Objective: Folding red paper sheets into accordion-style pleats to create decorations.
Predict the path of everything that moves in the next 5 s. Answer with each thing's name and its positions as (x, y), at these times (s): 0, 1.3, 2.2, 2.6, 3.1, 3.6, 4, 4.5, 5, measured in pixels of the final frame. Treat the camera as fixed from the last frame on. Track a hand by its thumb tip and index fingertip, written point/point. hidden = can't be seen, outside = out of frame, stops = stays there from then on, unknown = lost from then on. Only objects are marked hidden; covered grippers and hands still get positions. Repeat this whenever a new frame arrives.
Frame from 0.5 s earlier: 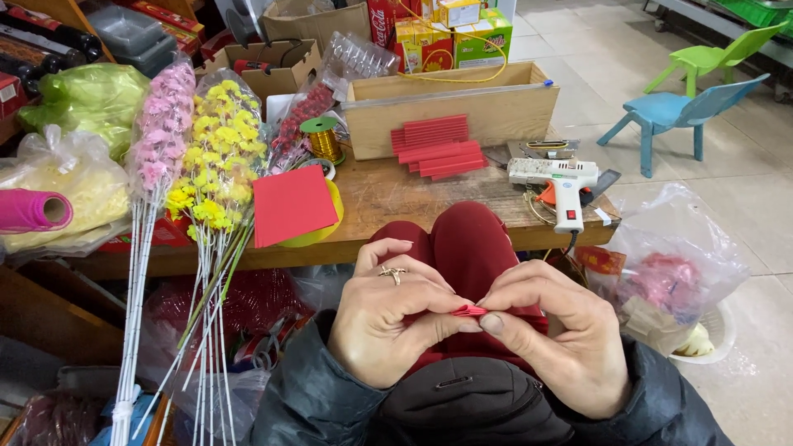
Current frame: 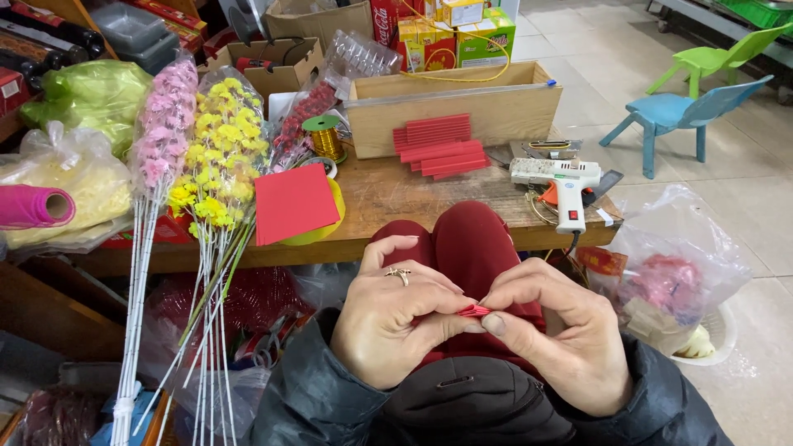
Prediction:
red paper sheet with pleated edge: (473, 311) (475, 311) (484, 287) (418, 195) (473, 212) (451, 217) (450, 215) (460, 226) (455, 233)
left hand: (480, 323)/(474, 314) (467, 308)/(460, 303) (445, 304)/(428, 248) (403, 245)/(388, 226) (426, 273)/(395, 256) (453, 304)/(453, 277) (451, 302)/(446, 284) (452, 308)/(450, 289) (444, 302)/(439, 281)
right hand: (488, 320)/(483, 311) (473, 320)/(485, 318) (519, 269)/(528, 209) (521, 256)/(543, 219) (510, 267)/(529, 231) (513, 281)/(530, 251) (521, 294)/(539, 265) (518, 307)/(537, 270) (513, 307)/(524, 272)

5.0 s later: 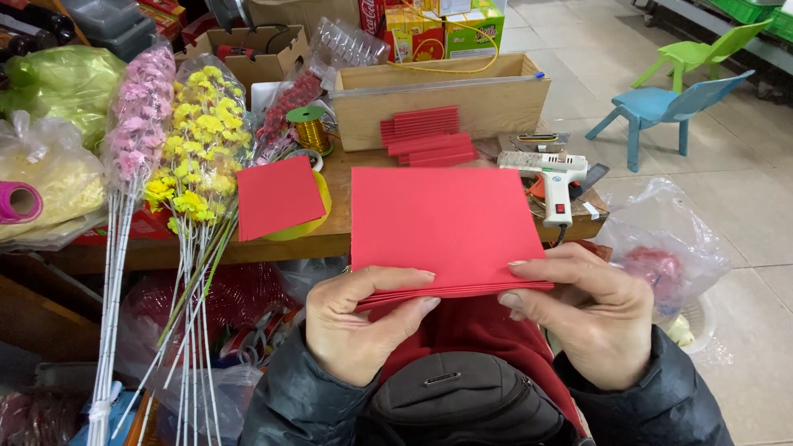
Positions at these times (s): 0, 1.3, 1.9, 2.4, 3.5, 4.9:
red paper sheet with pleated edge: (446, 230) (455, 246) (449, 296) (452, 321) (450, 307) (452, 325)
left hand: (435, 302)/(430, 280) (473, 283)/(472, 275) (452, 306)/(445, 285) (442, 323)/(425, 284) (441, 306)/(424, 298) (462, 319)/(464, 316)
right hand: (504, 305)/(515, 269) (499, 303)/(510, 283) (496, 296)/(498, 275) (505, 309)/(501, 287) (503, 319)/(501, 297) (477, 327)/(479, 316)

